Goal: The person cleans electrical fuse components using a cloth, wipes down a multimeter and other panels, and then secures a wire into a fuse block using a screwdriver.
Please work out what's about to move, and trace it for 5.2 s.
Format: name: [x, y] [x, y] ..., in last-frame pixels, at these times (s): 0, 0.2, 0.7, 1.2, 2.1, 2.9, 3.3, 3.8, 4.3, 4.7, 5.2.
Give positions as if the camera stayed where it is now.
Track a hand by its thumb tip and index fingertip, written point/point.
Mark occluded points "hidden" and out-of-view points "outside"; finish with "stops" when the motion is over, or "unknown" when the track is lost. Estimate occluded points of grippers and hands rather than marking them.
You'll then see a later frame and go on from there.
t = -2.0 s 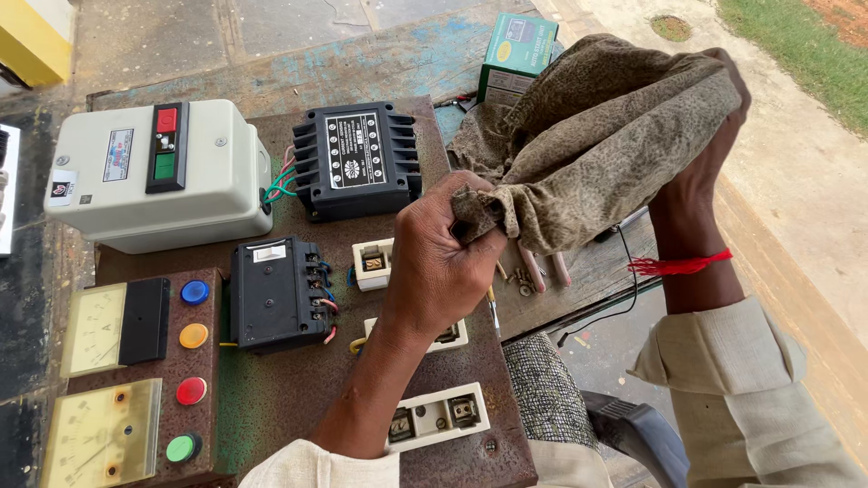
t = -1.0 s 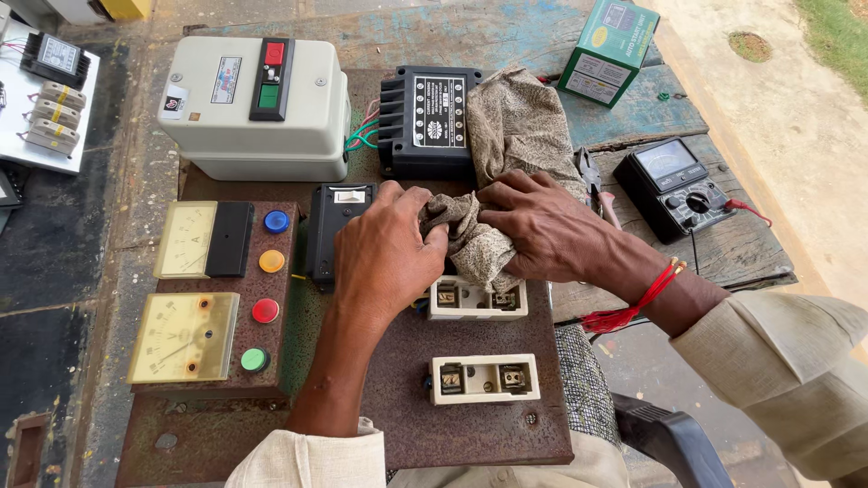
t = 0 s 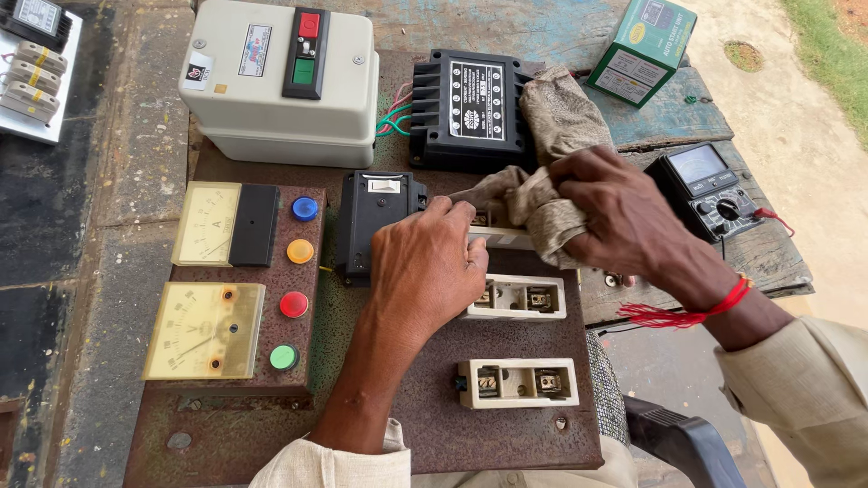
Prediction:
grey-brown cloth rag: [553, 169] [556, 163] [564, 157] [574, 161] [558, 191] [581, 227] [581, 183] [589, 217] [579, 231] [578, 219] [581, 207]
left hand: [474, 242]/[462, 220] [476, 240]/[465, 221] [475, 240]/[463, 224] [476, 237]/[467, 192] [476, 239]/[460, 198] [478, 239]/[460, 212] [477, 244]/[462, 216] stops
right hand: [578, 236]/[561, 195] [572, 230]/[555, 200] [578, 193]/[588, 149] [537, 259]/[514, 224] [546, 195]/[536, 160] [544, 216]/[519, 185] [576, 235]/[549, 217] [569, 358]/[508, 291] [592, 315]/[548, 290] [558, 318]/[551, 294] [535, 296]/[507, 256]

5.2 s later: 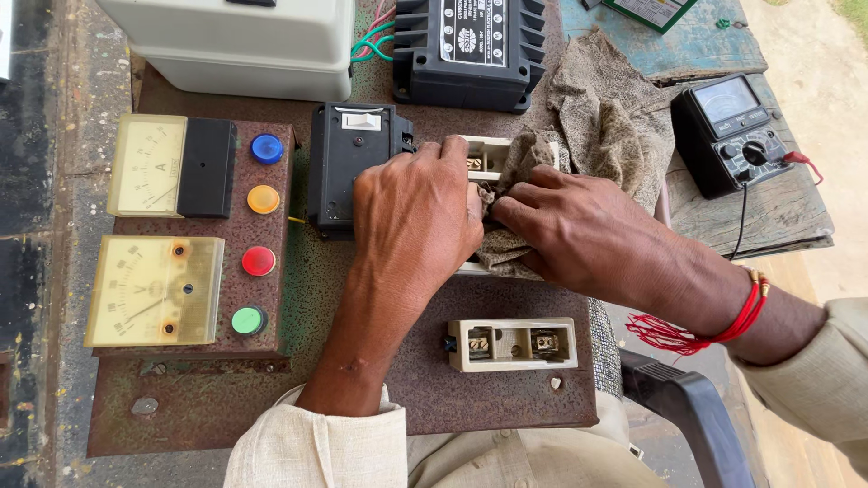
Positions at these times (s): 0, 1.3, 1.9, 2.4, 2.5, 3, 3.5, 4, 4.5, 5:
grey-brown cloth rag: [583, 149] [606, 143] [586, 180] [608, 151] [607, 146] [586, 190] [611, 179] [593, 186] [607, 232] [609, 243]
left hand: [464, 187]/[452, 165] [469, 184]/[454, 164] [469, 186]/[455, 167] [469, 185]/[457, 161] [469, 184]/[457, 163] [464, 186]/[453, 159] [471, 184]/[458, 153] stops
right hand: [527, 253]/[496, 208] [582, 230]/[567, 203] [582, 225]/[562, 177] [515, 253]/[520, 220] [521, 247]/[530, 223] [560, 196]/[540, 160] [556, 315]/[503, 245] [549, 266]/[530, 232] [562, 369]/[516, 334] [559, 391]/[514, 336]

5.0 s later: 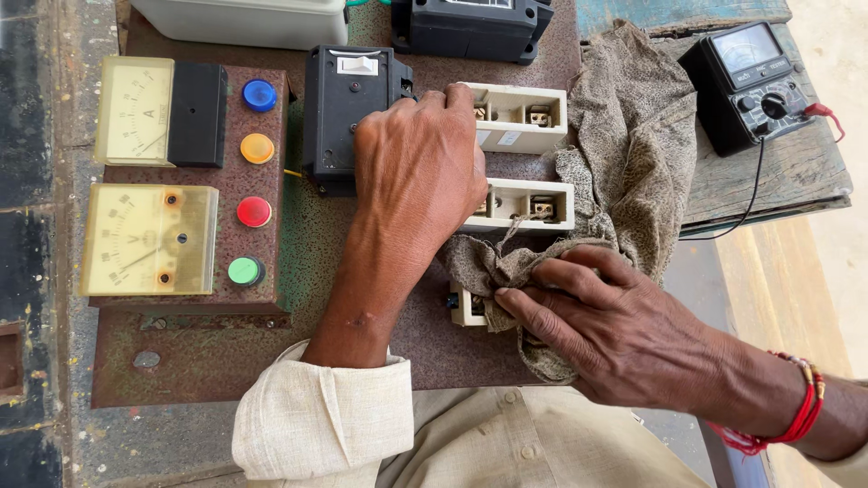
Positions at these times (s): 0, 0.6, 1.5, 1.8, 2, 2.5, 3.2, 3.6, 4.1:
grey-brown cloth rag: [610, 197] [620, 195] [610, 170] [649, 163] [619, 193] [629, 173] [600, 199] [590, 229] [586, 227]
right hand: [557, 351]/[510, 294] [560, 340]/[505, 304] [548, 310]/[521, 255] [569, 279]/[552, 257] [618, 236]/[616, 175] [604, 268]/[578, 240] [598, 314]/[545, 269] [580, 346]/[534, 301] [546, 374]/[497, 293]

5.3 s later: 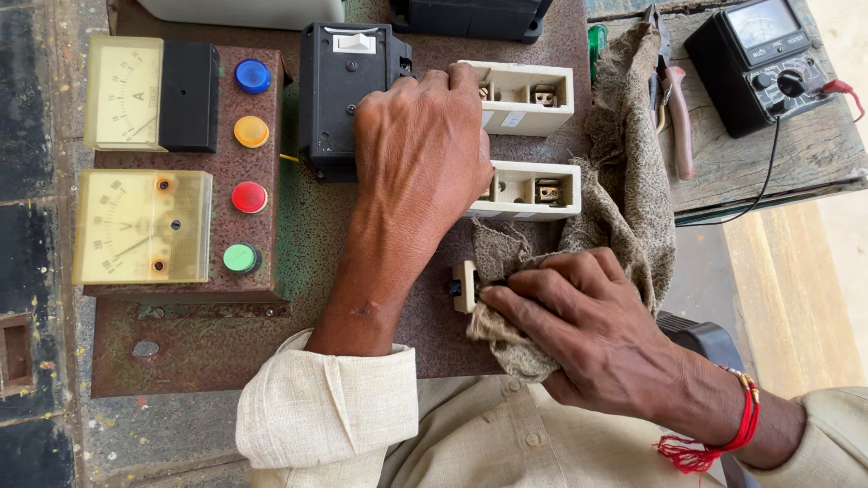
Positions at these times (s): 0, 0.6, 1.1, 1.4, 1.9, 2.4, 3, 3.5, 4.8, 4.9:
grey-brown cloth rag: [617, 217] [606, 201] [620, 212] [614, 115] outside [606, 78] stops
green-handled screwdriver with yellow shaft: [597, 49] [597, 49] [597, 49] [597, 49] [597, 49] [597, 49] [596, 121] [650, 119] [649, 285] [649, 281]
left hand: [471, 123]/[451, 72] [469, 120]/[453, 77] [469, 122]/[453, 82] [464, 118]/[452, 89] [514, 103]/[501, 78] [477, 67]/[476, 43] [469, 88]/[471, 60] [469, 84]/[463, 64] [486, 273]/[503, 258] [486, 273]/[503, 258]
right hand: [546, 356]/[488, 291] [566, 332]/[535, 284] [641, 247]/[631, 181] unknown

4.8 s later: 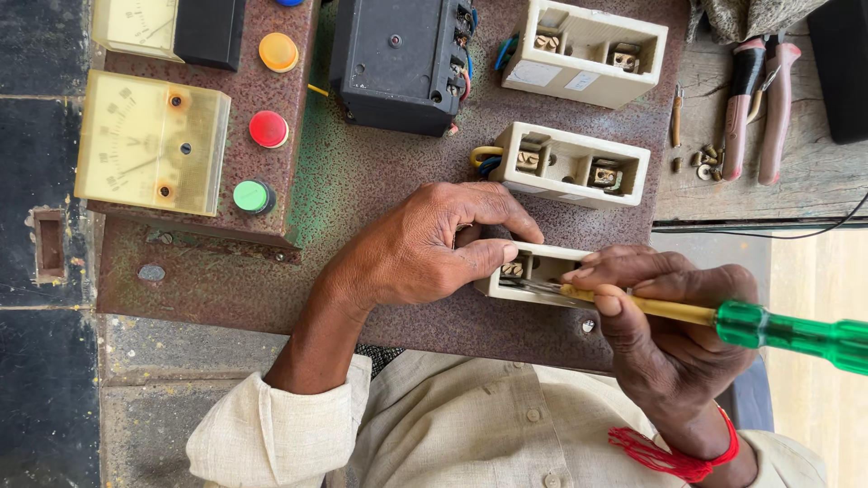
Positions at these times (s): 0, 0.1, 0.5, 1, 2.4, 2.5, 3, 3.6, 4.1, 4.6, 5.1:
green-handled screwdriver with yellow shaft: [712, 317] [714, 313] [708, 296] [699, 264] [692, 263] [671, 262] [654, 303] [728, 398] [585, 376] [621, 377] [581, 366]
left hand: [511, 257]/[535, 241] [512, 257]/[536, 241] [512, 258]/[536, 242] [528, 283]/[555, 266] [521, 255]/[563, 243] [523, 256]/[563, 241] [519, 258]/[560, 246] [520, 257]/[555, 249] [505, 256]/[544, 248] [517, 259]/[550, 248] [516, 253]/[548, 239]
right hand: [611, 289]/[658, 281] [620, 288]/[666, 280] [618, 289]/[652, 275] [605, 278]/[626, 261] [866, 233]/[825, 285] [865, 221]/[814, 270] outside/[761, 351] [673, 305]/[627, 355] [614, 327]/[606, 365] [629, 309]/[610, 342] [624, 278]/[617, 324]

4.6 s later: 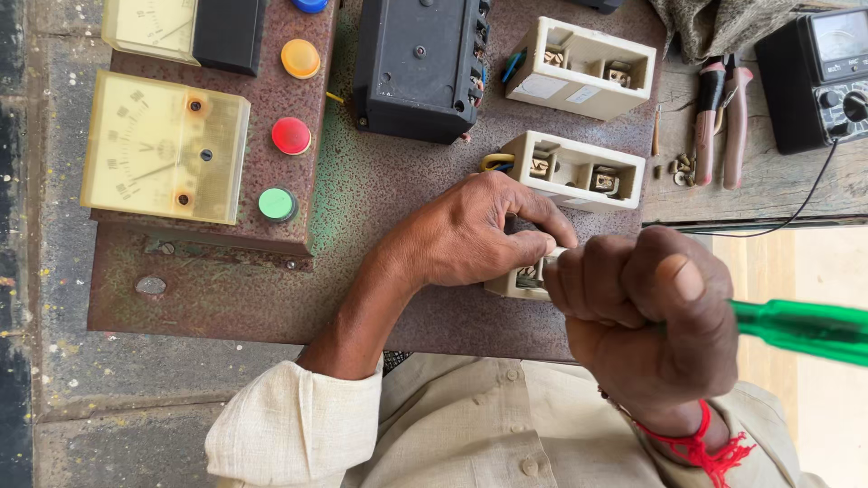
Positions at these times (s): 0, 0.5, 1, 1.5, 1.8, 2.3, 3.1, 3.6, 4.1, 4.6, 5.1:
green-handled screwdriver with yellow shaft: [749, 319] [727, 293] [785, 245] [737, 263] [722, 260] [724, 261] [773, 271] [795, 254] [763, 268] [769, 243] [749, 239]
right hand: [695, 279]/[657, 317] [688, 252]/[663, 300] [747, 203]/[707, 265] [785, 200]/[717, 268] [778, 198]/[704, 269] [786, 203]/[707, 268] [867, 209]/[769, 266] [731, 226]/[698, 268] [694, 244]/[677, 274] [704, 216]/[682, 259] [678, 216]/[660, 260]

